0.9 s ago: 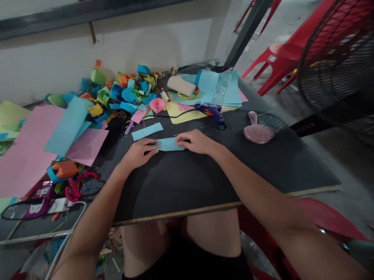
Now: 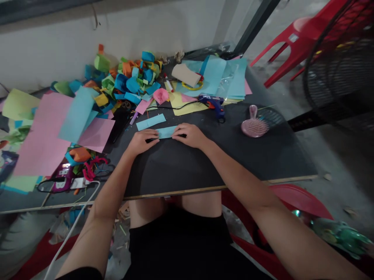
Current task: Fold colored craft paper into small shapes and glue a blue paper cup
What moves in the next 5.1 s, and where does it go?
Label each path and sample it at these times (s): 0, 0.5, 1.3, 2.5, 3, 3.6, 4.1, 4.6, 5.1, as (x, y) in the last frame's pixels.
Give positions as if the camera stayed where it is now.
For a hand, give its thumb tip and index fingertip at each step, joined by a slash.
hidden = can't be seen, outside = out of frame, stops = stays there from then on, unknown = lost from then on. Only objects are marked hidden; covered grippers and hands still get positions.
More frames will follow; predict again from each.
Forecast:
light blue folded paper sheet: (166, 132) (166, 132) (167, 131) (164, 130) (167, 130) (168, 127) (166, 129) (159, 131) (159, 133)
left hand: (159, 138)/(160, 138) (159, 136)/(159, 135) (157, 130)/(155, 134) (154, 131)/(158, 129) (169, 143)/(159, 129) (167, 146)/(156, 130) (162, 140)/(156, 131) (158, 136)/(157, 133) (157, 134)/(159, 134)
right hand: (173, 136)/(171, 137) (170, 129)/(173, 132) (170, 127)/(175, 130) (173, 125)/(171, 117) (175, 124)/(168, 123) (161, 147)/(158, 132) (175, 139)/(172, 132) (159, 133)/(157, 134) (162, 132)/(161, 132)

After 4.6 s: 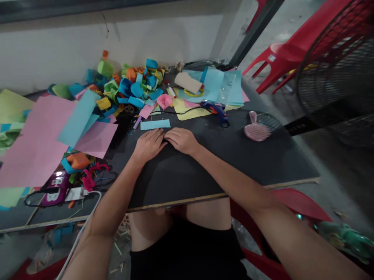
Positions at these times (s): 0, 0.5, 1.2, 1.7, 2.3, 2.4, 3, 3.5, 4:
light blue folded paper sheet: (164, 136) (165, 138) (168, 130) (169, 127) (166, 134) (166, 135) (171, 139) (173, 136) (166, 127)
left hand: (164, 140)/(163, 138) (163, 139)/(165, 139) (156, 135)/(155, 136) (172, 150)/(169, 144) (164, 134)/(161, 135) (164, 135)/(160, 129) (166, 141)/(169, 138) (163, 139)/(167, 138) (156, 133)/(157, 133)
right hand: (165, 137)/(162, 140) (169, 136)/(167, 137) (191, 123)/(190, 126) (170, 131)/(172, 141) (170, 134)/(170, 136) (171, 133)/(170, 136) (176, 139)/(179, 138) (182, 136)/(188, 134) (191, 125)/(192, 120)

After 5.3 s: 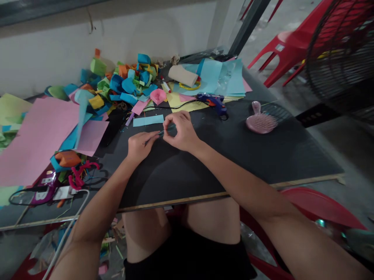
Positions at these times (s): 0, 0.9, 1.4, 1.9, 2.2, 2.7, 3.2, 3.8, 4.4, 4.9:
light blue folded paper sheet: (162, 134) (155, 127) (158, 128) (154, 125) (155, 125) (161, 122) (164, 119) (163, 118) (163, 121) (154, 112)
left hand: (157, 136)/(160, 133) (148, 129)/(150, 126) (151, 131)/(153, 127) (148, 128)/(149, 125) (149, 126)/(149, 121) (155, 133)/(150, 122) (154, 132)/(151, 123) (150, 127)/(154, 130) (155, 131)/(152, 135) (139, 121)/(139, 128)
right hand: (167, 131)/(165, 128) (212, 96)/(195, 105) unknown

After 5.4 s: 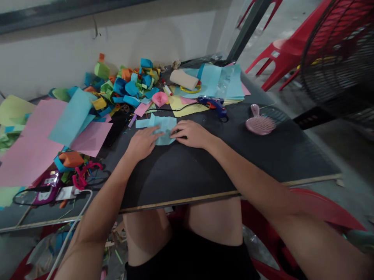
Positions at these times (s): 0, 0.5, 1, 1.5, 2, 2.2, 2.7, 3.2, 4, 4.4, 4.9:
left hand: (152, 140)/(163, 131) (161, 142)/(167, 140) (167, 148)/(167, 141) (166, 147)/(167, 143) (165, 149)/(166, 143) (164, 149)/(166, 143) (166, 152)/(168, 147) (187, 170)/(167, 145) (156, 140)/(161, 139) (164, 141)/(164, 140) (164, 141)/(159, 137)
right hand: (175, 137)/(169, 141) (170, 144)/(166, 137) (170, 144)/(170, 133) (169, 139)/(169, 141) (168, 139)/(169, 140) (169, 140)/(171, 137) (167, 139)/(175, 138) (167, 142)/(169, 134) (176, 151)/(173, 146) (173, 153)/(168, 143) (180, 146)/(174, 146)

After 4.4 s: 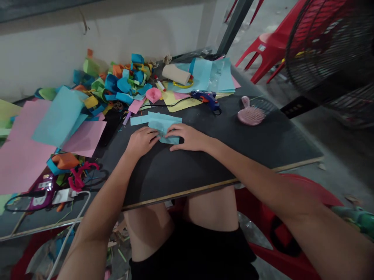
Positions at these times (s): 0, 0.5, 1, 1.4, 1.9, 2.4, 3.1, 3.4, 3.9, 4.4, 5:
light blue folded paper sheet: (164, 127) (164, 126) (159, 124) stops
left hand: (160, 138)/(160, 136) (160, 138)/(155, 134) (159, 138)/(155, 135) (160, 140)/(154, 138) (160, 138)/(155, 139) (164, 139)/(155, 140) (161, 137)/(156, 139) (162, 140)/(166, 139) (171, 147)/(168, 139) (169, 142)/(164, 127) (158, 137)/(157, 127)
right hand: (169, 148)/(164, 139) (176, 141)/(171, 141) (170, 132)/(168, 135) (164, 128)/(163, 116) (163, 130)/(161, 112) (163, 129)/(162, 129) (163, 129)/(161, 130) (164, 130)/(161, 130) (176, 129)/(167, 122) (175, 136)/(165, 127) (171, 138)/(160, 128)

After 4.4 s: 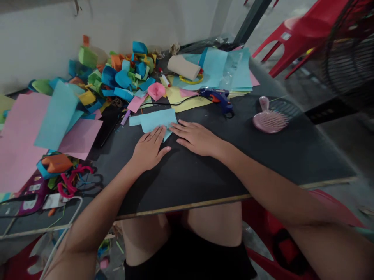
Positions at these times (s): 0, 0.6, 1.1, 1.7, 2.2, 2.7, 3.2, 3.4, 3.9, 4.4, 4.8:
left hand: (170, 147)/(166, 129) (159, 141)/(158, 129) (161, 141)/(161, 130) (161, 145)/(165, 137) (161, 147)/(169, 138) (161, 148)/(168, 138) (160, 148)/(169, 138) (161, 148)/(169, 138) (160, 149)/(169, 138) (161, 148)/(168, 138) (159, 147)/(165, 135)
right hand: (177, 140)/(167, 129) (173, 143)/(161, 131) (171, 149)/(161, 136) (171, 144)/(161, 136) (174, 141)/(163, 121) (173, 140)/(163, 129) (174, 133)/(168, 122) (174, 134)/(169, 125) (174, 133)/(168, 126) (178, 132)/(170, 125) (174, 143)/(162, 134)

